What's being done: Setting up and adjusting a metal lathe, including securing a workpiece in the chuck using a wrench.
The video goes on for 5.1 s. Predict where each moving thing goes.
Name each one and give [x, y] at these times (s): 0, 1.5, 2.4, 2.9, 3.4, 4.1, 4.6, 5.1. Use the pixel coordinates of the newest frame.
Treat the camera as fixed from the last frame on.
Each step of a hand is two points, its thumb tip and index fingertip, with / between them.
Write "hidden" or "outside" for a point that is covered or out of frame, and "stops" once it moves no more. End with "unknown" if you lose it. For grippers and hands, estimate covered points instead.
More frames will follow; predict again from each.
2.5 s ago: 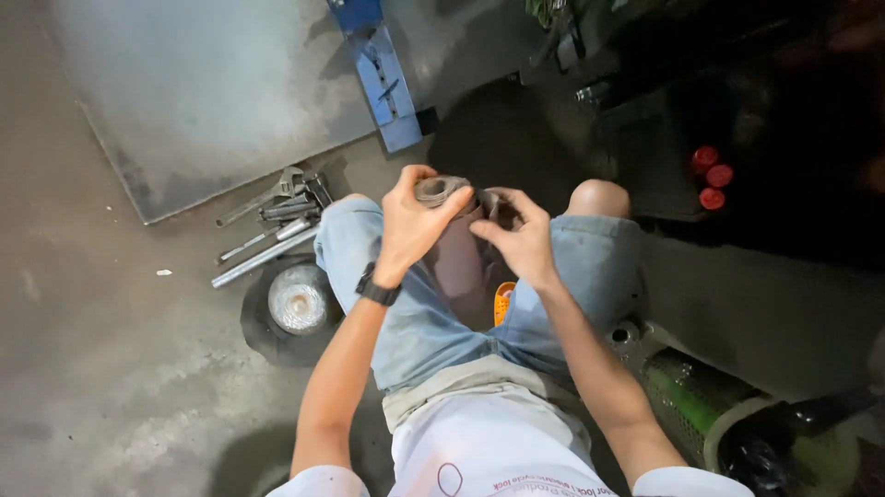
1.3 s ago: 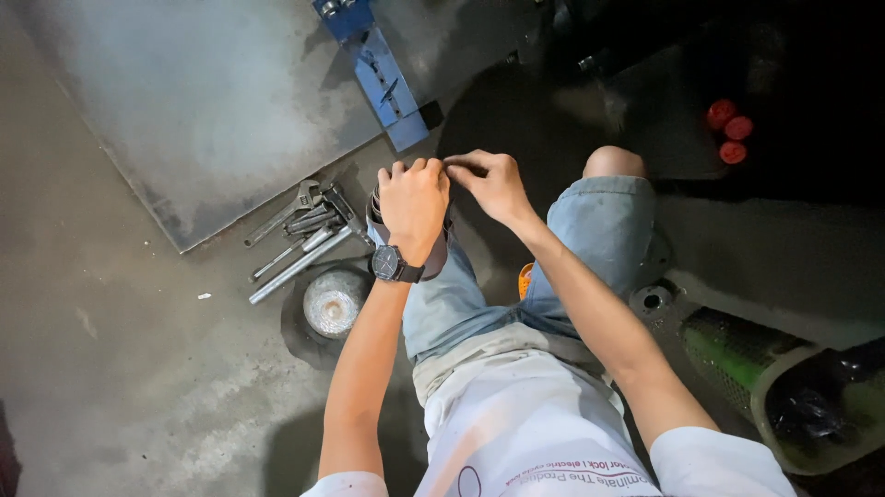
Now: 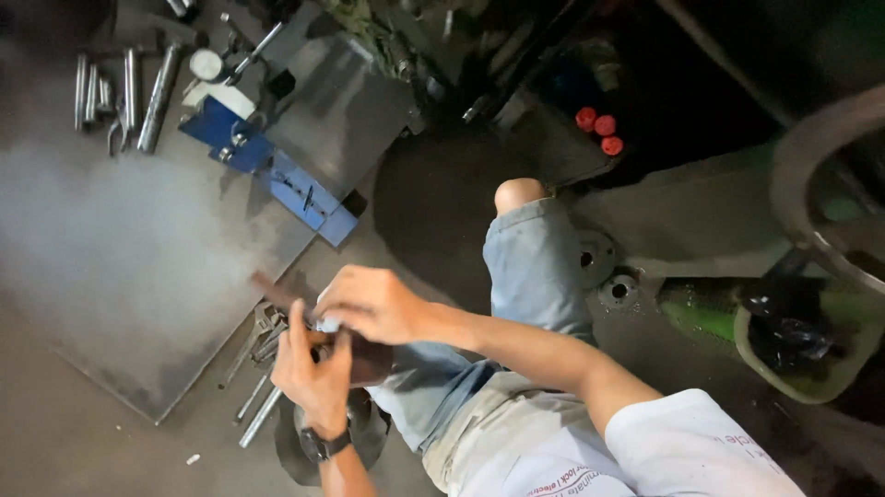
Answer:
narrow strip of abrasive cloth: [281, 295] [398, 289] [425, 304] [448, 318] [466, 328] [263, 415] hidden hidden
left hand: [332, 319]/[296, 305] [393, 303]/[403, 304] [407, 327]/[429, 319] unknown
right hand: [326, 313]/[319, 314] outside [414, 105]/[423, 109] [395, 73]/[406, 89] [396, 77]/[406, 70] [385, 317]/[403, 299] unknown

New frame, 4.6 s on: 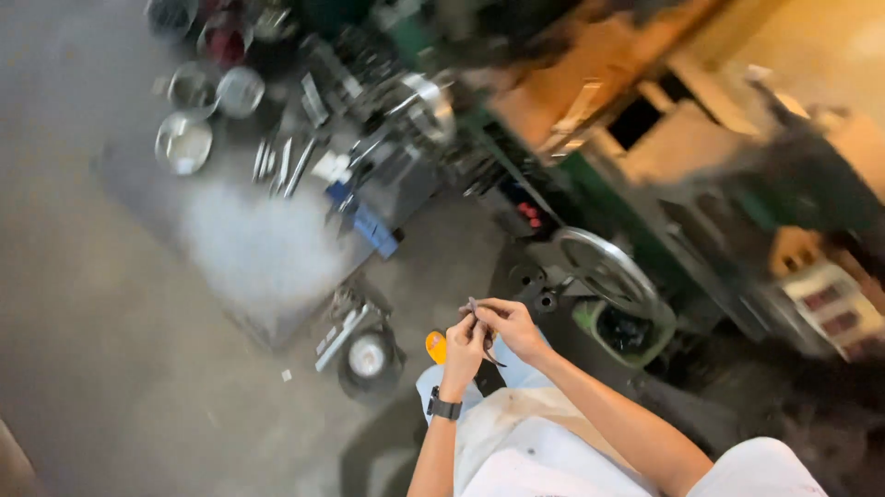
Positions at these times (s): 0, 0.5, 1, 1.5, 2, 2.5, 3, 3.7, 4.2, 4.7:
narrow strip of abrasive cloth: [477, 324] [761, 344] hidden hidden hidden hidden [795, 253] [683, 97] [704, 48] [672, 34]
left hand: [479, 320]/[489, 332] [644, 357]/[646, 350] [568, 293]/[564, 287] [499, 197]/[498, 197] [503, 130]/[501, 131] [499, 33]/[499, 34] outside outside outside outside
right hand: [473, 310]/[468, 305] [793, 327]/[787, 320] [829, 321]/[816, 315] [834, 334]/[838, 328] [838, 303]/[831, 304] [861, 303]/[849, 310] [784, 251]/[818, 244] [693, 61]/[683, 63] [697, 35]/[702, 22] [668, 37]/[676, 16]

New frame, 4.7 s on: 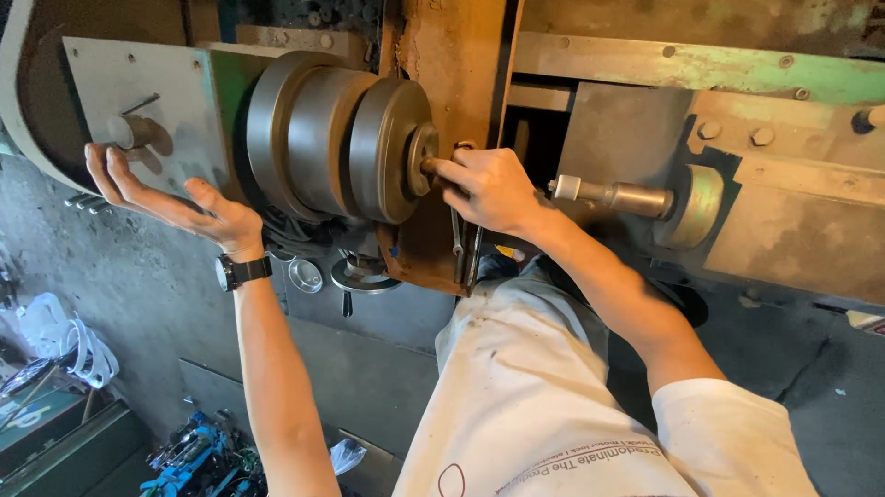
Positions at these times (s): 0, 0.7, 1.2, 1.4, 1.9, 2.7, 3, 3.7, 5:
narrow strip of abrasive cloth: [445, 182] [481, 225] [462, 217] [458, 216] [466, 209] [453, 229] [456, 220] [468, 217] [468, 216]
left hand: [185, 183]/[111, 160] [177, 194]/[105, 168] [174, 202]/[103, 174] [177, 197]/[105, 174] [196, 190]/[106, 166] [170, 198]/[104, 171] [170, 198]/[109, 171] [161, 192]/[99, 154] [183, 182]/[121, 148]
right hand: [446, 184]/[434, 164] [447, 201]/[440, 187] [438, 205]/[423, 199] [439, 205]/[410, 189] [445, 199]/[420, 183] [425, 214]/[400, 194] [433, 208]/[411, 191] [440, 202]/[415, 177] [435, 202]/[410, 186]

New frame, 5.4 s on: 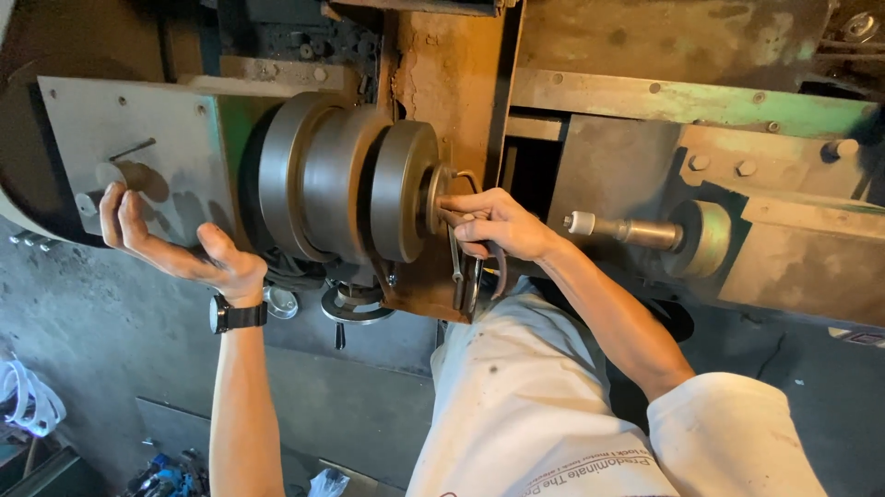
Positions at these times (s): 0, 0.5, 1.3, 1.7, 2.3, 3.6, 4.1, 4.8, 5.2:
narrow strip of abrasive cloth: [491, 246] [492, 244] [490, 246] [493, 249] [489, 244] [484, 245] [484, 243] [487, 248] [473, 251]
left hand: [199, 230]/[130, 196] [204, 231]/[133, 193] [210, 226]/[144, 192] [208, 231]/[137, 198] [204, 226]/[140, 197] [211, 228]/[147, 194] [218, 221]/[153, 186] [211, 226]/[148, 194] [207, 224]/[141, 201]
right hand: [457, 235]/[425, 209] [458, 233]/[429, 221] [457, 234]/[424, 217] [459, 237]/[430, 211] [457, 236]/[453, 234] [454, 233]/[432, 224] [457, 231]/[428, 221] [461, 235]/[441, 236] [467, 249]/[449, 207]

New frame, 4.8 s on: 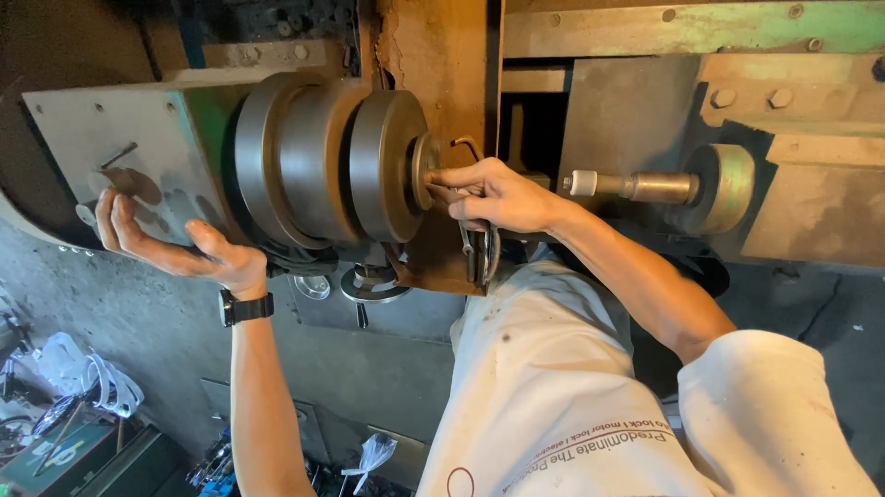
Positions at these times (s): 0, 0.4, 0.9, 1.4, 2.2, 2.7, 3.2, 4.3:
narrow strip of abrasive cloth: [478, 221] [467, 225] [519, 245] [481, 189] [456, 198] [447, 196] stops
right hand: [449, 210]/[429, 212] [459, 223]/[437, 180] [499, 217]/[477, 205] [466, 188]/[454, 176] [452, 202]/[415, 192] stops

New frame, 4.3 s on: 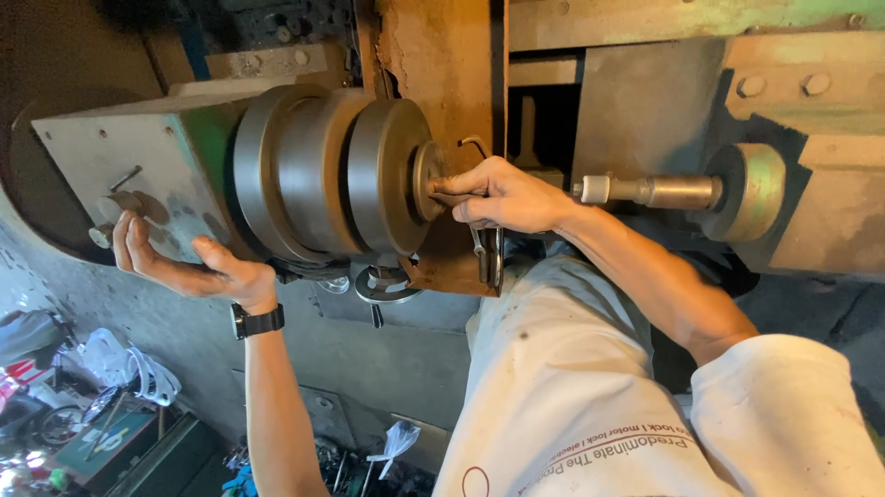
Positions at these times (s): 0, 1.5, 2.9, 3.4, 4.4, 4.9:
right hand: [455, 212]/[418, 205] [450, 217]/[420, 212] [449, 222]/[442, 233] [447, 219]/[447, 232] [452, 217]/[420, 214] [449, 218]/[424, 221]

